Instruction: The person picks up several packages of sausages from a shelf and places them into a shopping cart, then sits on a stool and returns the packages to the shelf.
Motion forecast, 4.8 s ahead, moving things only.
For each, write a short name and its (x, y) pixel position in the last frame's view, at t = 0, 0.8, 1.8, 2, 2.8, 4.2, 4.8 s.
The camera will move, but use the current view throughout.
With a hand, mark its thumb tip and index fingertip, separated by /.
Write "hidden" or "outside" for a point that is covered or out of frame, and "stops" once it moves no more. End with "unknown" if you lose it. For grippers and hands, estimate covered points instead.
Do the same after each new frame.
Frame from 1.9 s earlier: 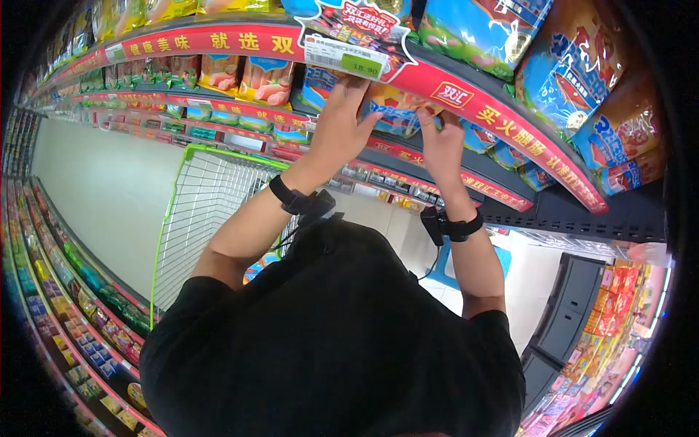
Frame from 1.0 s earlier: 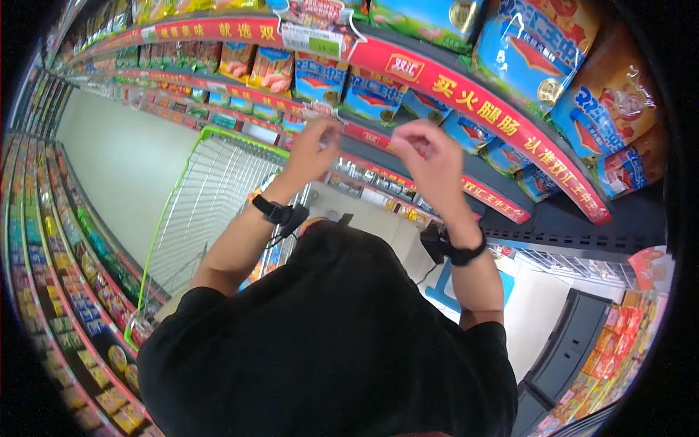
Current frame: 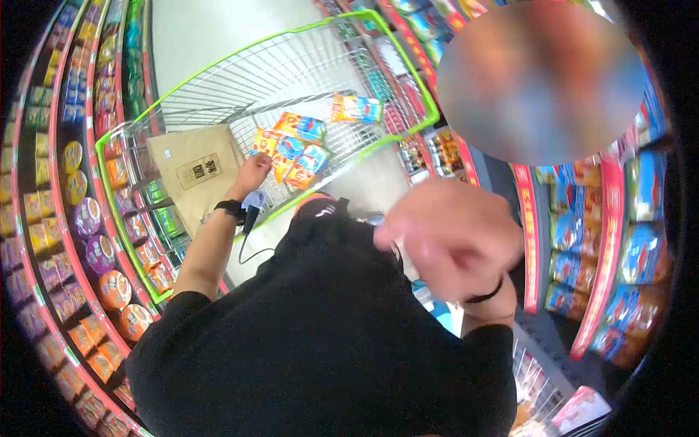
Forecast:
orange and blue sausage pack: (307, 166) (303, 158) (279, 157) (282, 154) (434, 306) (448, 244) (446, 252)
left hand: (268, 165)/(268, 162) (288, 160)/(279, 144) (273, 152)/(277, 149) (278, 155)/(294, 144) (449, 320)/(453, 296) (476, 222)/(486, 217) (472, 254)/(482, 237)
right hand: (405, 242)/(391, 231) (340, 148)/(339, 148) (344, 149)/(342, 147) (333, 152)/(336, 140) (436, 315)/(447, 302) (467, 261)/(464, 235) (464, 268)/(445, 236)

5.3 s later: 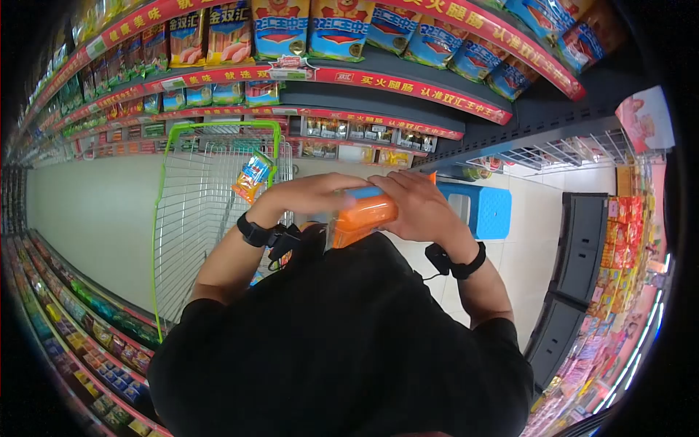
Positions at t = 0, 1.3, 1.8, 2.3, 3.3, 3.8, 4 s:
orange and blue sausage pack: (369, 212) (430, 200) (428, 200) (378, 180) (404, 39) (396, 37) (395, 37)
left hand: (353, 204)/(362, 183) (420, 202)/(410, 183) (418, 204)/(407, 189) (367, 179)/(365, 164) (424, 63)/(422, 35) (399, 93)/(387, 63) (395, 106)/(387, 78)
right hand: (383, 225)/(374, 178) (442, 195)/(421, 171) (439, 196)/(417, 173) (386, 179)/(384, 165) (417, 42)/(420, 29) (412, 45)/(416, 33) (410, 48)/(414, 35)

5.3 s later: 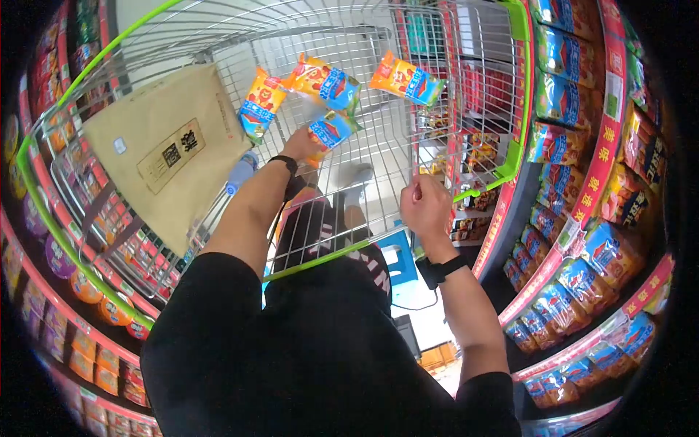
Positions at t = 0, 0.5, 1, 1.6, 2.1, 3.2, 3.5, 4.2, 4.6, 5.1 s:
orange and blue sausage pack: (327, 134) (327, 137) (318, 162) (415, 371) (423, 373) (410, 383) (409, 386) (408, 387) (409, 385) (418, 378)
left hand: (319, 146)/(310, 133) (321, 152)/(315, 145) (315, 176)/(314, 168) (397, 373)/(416, 372) (423, 369)/(432, 353) (419, 386)/(424, 369) (422, 390)/(422, 378) (422, 390)/(422, 379) (424, 388)/(422, 377) (422, 374)/(428, 360)
right hand: (413, 185)/(414, 184) (417, 186)/(417, 187) (422, 188)/(424, 188) (432, 355)/(401, 363) (415, 377)/(422, 363) (418, 372)/(414, 361) (420, 371)/(415, 361) (420, 371)/(412, 361) (420, 369)/(413, 359) (418, 370)/(421, 361)

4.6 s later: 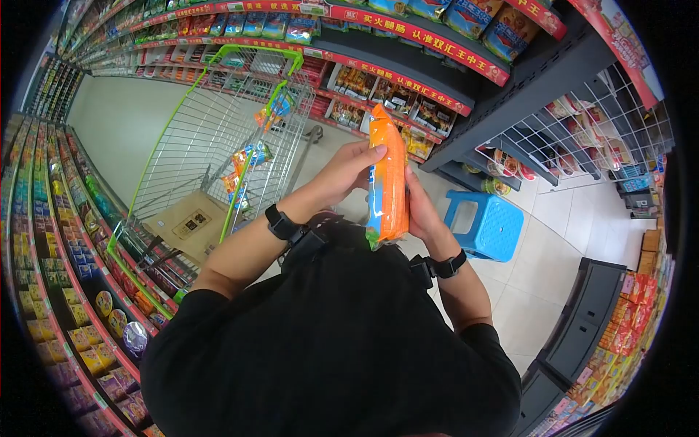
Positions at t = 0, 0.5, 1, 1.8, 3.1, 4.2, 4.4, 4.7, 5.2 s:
orange and blue sausage pack: (387, 178) (392, 162) (392, 160) (396, 186) (348, 112) (318, 52) (352, 48) (412, 23) outside
left hand: (383, 148)/(393, 154) (381, 151)/(382, 144) (371, 152)/(377, 142) (394, 183)/(395, 172) (341, 105)/(351, 111) (322, 24)/(322, 44) (341, 45)/(350, 45) (393, 40)/(396, 25) outside
right hand: (411, 166)/(382, 168) (410, 169)/(399, 159) (402, 173)/(401, 159) (405, 173)/(395, 161) (375, 108)/(353, 115) (354, 55)/(342, 67) (384, 58)/(377, 64) (423, 46)/(427, 38) outside

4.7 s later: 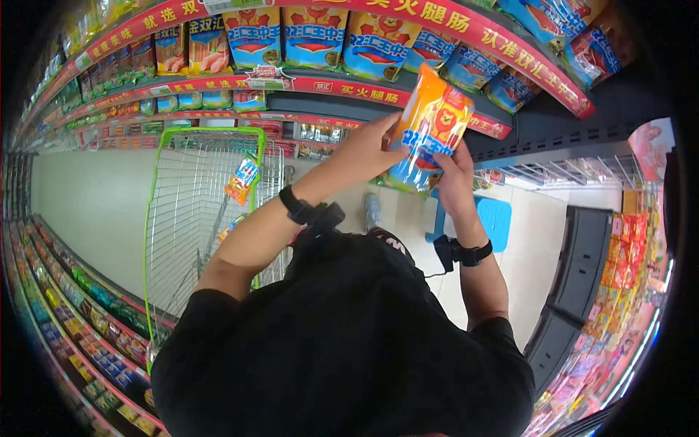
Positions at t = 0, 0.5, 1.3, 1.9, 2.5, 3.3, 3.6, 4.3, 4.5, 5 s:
orange and blue sausage pack: (429, 131) (459, 65) (438, 61) (439, 69) stops
left hand: (404, 154)/(398, 116) (443, 69)/(425, 32) (353, 205)/(348, 190) (260, 255)/(254, 249) (260, 256)/(257, 246) (271, 274)/(257, 265) (245, 279)/(247, 273) (229, 278)/(226, 277) (233, 269)/(226, 271) (240, 266)/(239, 271)
right hand: (437, 151)/(438, 131) (461, 66)/(468, 50) (448, 76)/(460, 71) (150, 372)/(144, 372) (184, 409)/(181, 413) (364, 315)/(361, 314) (251, 317)/(245, 316) (216, 288)/(213, 287) (230, 282)/(228, 279) (238, 276)/(238, 274)

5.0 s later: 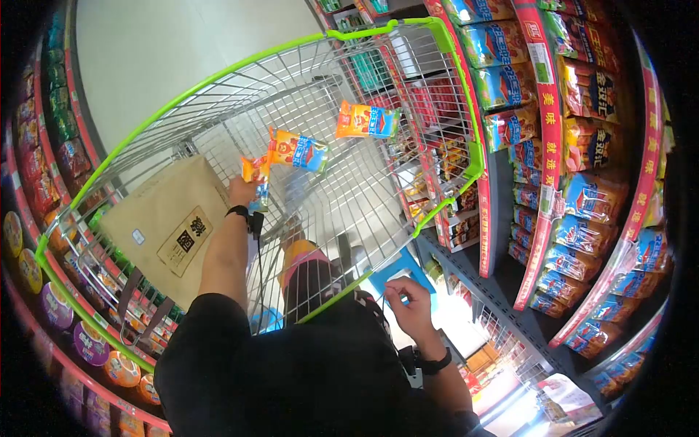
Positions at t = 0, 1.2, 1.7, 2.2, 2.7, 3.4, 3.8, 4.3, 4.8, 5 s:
orange and blue sausage pack: (257, 181) (437, 350) (445, 359) (452, 375) (464, 369) (473, 349) (472, 346) (494, 324) (547, 304) (544, 296)
left hand: (261, 182)/(250, 183) (450, 373)/(454, 355) (451, 377)/(456, 365) (460, 396)/(462, 393) (492, 369)/(493, 355) (512, 347)/(517, 338) (512, 344)/(516, 339) (512, 333)/(515, 325) (547, 320)/(554, 317) (555, 307)/(558, 308)
right hand: (388, 290)/(387, 287) (440, 371)/(444, 357) (446, 378)/(458, 368) (466, 377)/(466, 369) (485, 382)/(482, 373) (507, 353)/(500, 336) (504, 349)/(498, 331) (519, 334)/(517, 322) (559, 313)/(560, 310) (555, 304)/(557, 301)

